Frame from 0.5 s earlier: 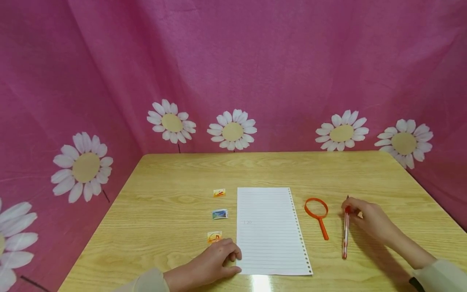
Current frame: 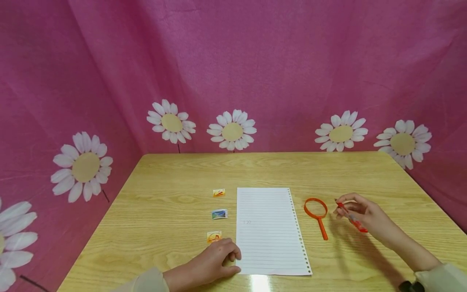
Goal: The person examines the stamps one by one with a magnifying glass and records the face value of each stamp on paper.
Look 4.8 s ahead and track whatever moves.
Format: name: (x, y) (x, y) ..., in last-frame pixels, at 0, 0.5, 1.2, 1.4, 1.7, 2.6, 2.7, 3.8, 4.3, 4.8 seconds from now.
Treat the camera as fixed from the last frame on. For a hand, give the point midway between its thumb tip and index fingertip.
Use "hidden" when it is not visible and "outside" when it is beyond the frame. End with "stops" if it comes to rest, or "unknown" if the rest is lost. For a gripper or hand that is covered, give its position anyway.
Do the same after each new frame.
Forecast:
red pen: (352, 217) (351, 202) (346, 219) (337, 217) (320, 217) (291, 214) stops
right hand: (337, 203) (332, 207) (319, 216) (311, 216) (299, 217) (275, 216) stops

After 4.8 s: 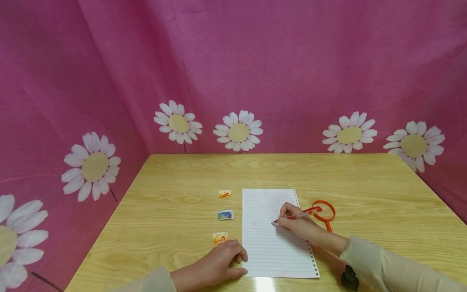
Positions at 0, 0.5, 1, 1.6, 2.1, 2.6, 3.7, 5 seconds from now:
red pen: (297, 216) (298, 216) (298, 216) (302, 214) (302, 214) (301, 215) (302, 215) (324, 214)
right hand: (281, 217) (282, 219) (282, 220) (285, 217) (285, 218) (285, 218) (285, 216) (302, 215)

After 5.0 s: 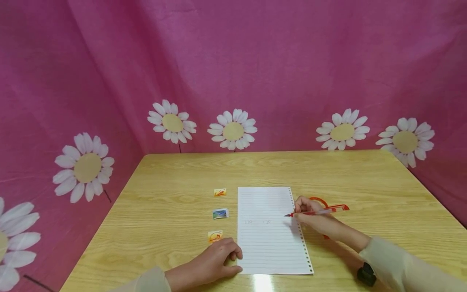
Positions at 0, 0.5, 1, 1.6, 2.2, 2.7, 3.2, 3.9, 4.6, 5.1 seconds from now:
red pen: (317, 211) (329, 211) (345, 210) (366, 208) (367, 201) (370, 208) (366, 219) (352, 225) (346, 225) (344, 224)
right hand: (296, 212) (306, 209) (320, 207) (337, 203) (337, 197) (343, 197) (352, 196) (339, 203) (335, 204) (335, 204)

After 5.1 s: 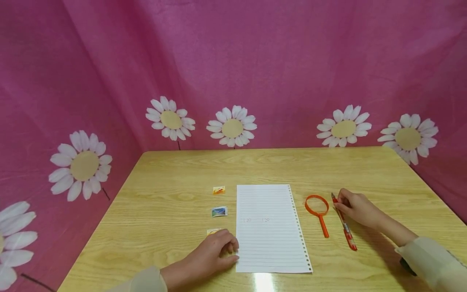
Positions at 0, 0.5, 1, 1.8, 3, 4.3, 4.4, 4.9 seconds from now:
orange-red magnifying glass: (319, 212) (319, 212) (319, 212) (319, 212) (323, 205) (307, 195) (306, 194) (294, 193)
left hand: (240, 250) (226, 217) (218, 195) (219, 190) stops
right hand: (335, 202) (328, 211) (322, 223) (321, 225) (328, 214) (317, 200) (317, 200) (306, 197)

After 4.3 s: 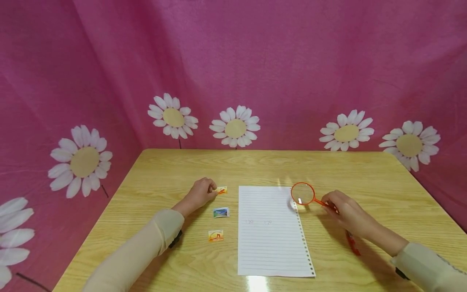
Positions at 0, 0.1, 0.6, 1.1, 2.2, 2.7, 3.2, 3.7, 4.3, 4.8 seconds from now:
orange-red magnifying glass: (311, 198) (310, 197) (298, 196) (288, 196) (255, 195) (246, 195) (239, 194) stops
right hand: (322, 203) (322, 203) (310, 201) (298, 198) (269, 196) (259, 196) (253, 195) stops

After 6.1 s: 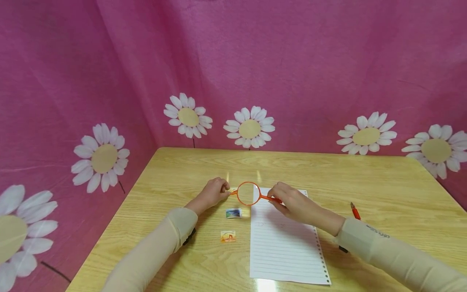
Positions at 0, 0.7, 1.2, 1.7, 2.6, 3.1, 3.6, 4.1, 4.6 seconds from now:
orange-red magnifying glass: (257, 195) (264, 196) (271, 197) (280, 198) (300, 201) (317, 202) (332, 205) (341, 207) (344, 207)
right hand: (270, 198) (278, 199) (285, 200) (294, 201) (313, 204) (331, 207) (346, 211) (351, 213) (352, 213)

